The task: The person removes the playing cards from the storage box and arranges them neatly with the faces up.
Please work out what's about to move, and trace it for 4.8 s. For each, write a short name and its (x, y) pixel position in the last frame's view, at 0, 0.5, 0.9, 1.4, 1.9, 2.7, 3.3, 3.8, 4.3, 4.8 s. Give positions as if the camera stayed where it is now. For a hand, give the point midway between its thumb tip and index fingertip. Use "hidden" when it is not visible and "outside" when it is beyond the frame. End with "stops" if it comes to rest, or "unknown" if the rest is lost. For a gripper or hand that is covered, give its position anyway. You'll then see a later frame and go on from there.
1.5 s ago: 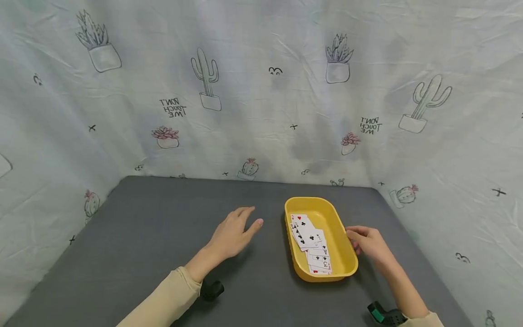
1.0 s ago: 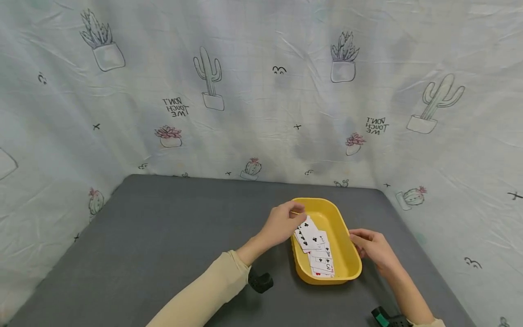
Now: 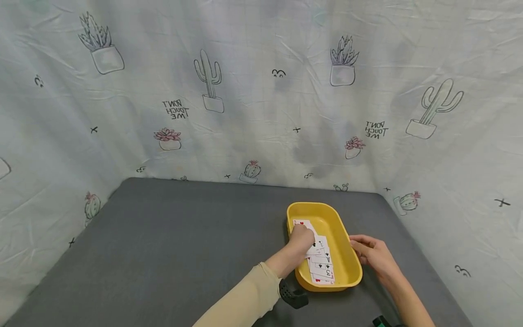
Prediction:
two of clubs playing card: (312, 244) (312, 244) (313, 243) (316, 246) (328, 254) (331, 254) (333, 260) (334, 270) (330, 253) (283, 236)
ten of clubs playing card: (302, 236) (302, 236) (302, 236) (302, 236) (314, 254) (320, 256) hidden hidden hidden (323, 254)
left hand: (308, 233) (311, 232) (310, 226) (314, 227) (316, 229) (315, 227) (325, 240) (331, 261) (325, 242) (281, 225)

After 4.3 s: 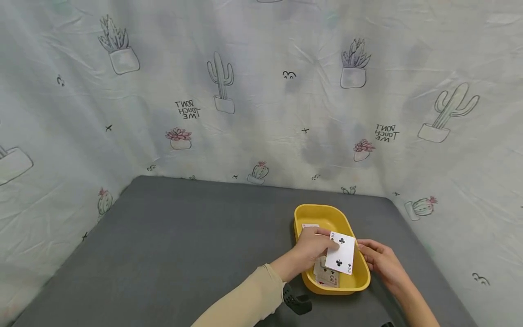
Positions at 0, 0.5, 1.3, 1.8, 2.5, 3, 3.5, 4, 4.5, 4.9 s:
two of clubs playing card: (340, 253) (294, 233) (272, 242) stops
left hand: (334, 242) (290, 223) (265, 234) (259, 236) (264, 220) (308, 225) (325, 238) (325, 243) (325, 235) (326, 235)

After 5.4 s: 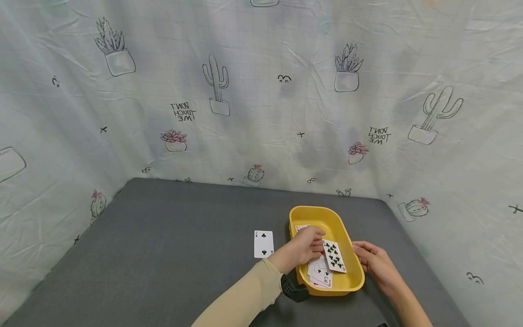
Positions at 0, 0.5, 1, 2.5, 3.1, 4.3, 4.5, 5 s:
ten of clubs playing card: (333, 256) (335, 265) (339, 269) (255, 225) (238, 228) (241, 239) stops
left hand: (324, 237) (329, 249) (336, 264) (250, 217) (231, 220) (233, 232) stops

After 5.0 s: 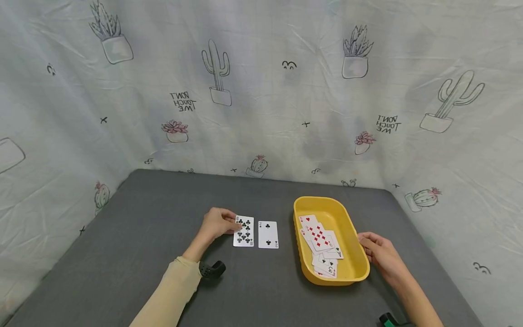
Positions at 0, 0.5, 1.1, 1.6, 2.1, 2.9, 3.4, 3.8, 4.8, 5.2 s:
left hand: (237, 225) (235, 226) (235, 226) (234, 226) (232, 221) (260, 221) (311, 228) (328, 228) (322, 223) (320, 223)

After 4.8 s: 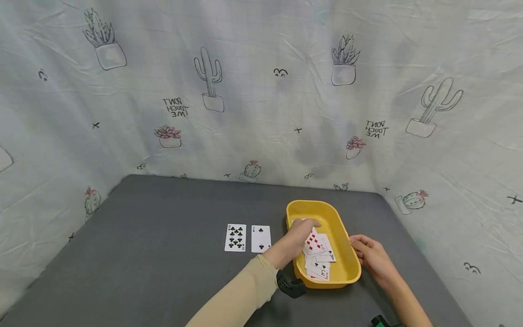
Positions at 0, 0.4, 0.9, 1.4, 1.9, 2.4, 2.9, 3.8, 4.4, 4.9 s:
nine of diamonds playing card: (314, 242) (316, 242) (320, 240) (324, 235) (327, 233) (328, 236) (330, 234) (280, 213) (215, 217) (210, 220)
left hand: (314, 226) (313, 226) (312, 227) (314, 225) (317, 227) (327, 239) (322, 244) (271, 219) (205, 220) (198, 221)

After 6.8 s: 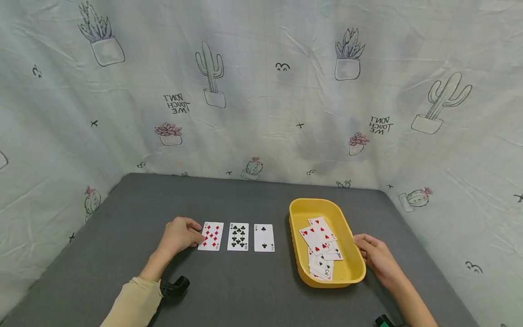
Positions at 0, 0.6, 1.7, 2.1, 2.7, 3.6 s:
left hand: (198, 237) (197, 239) (196, 230) (207, 227) (303, 218) (314, 214)

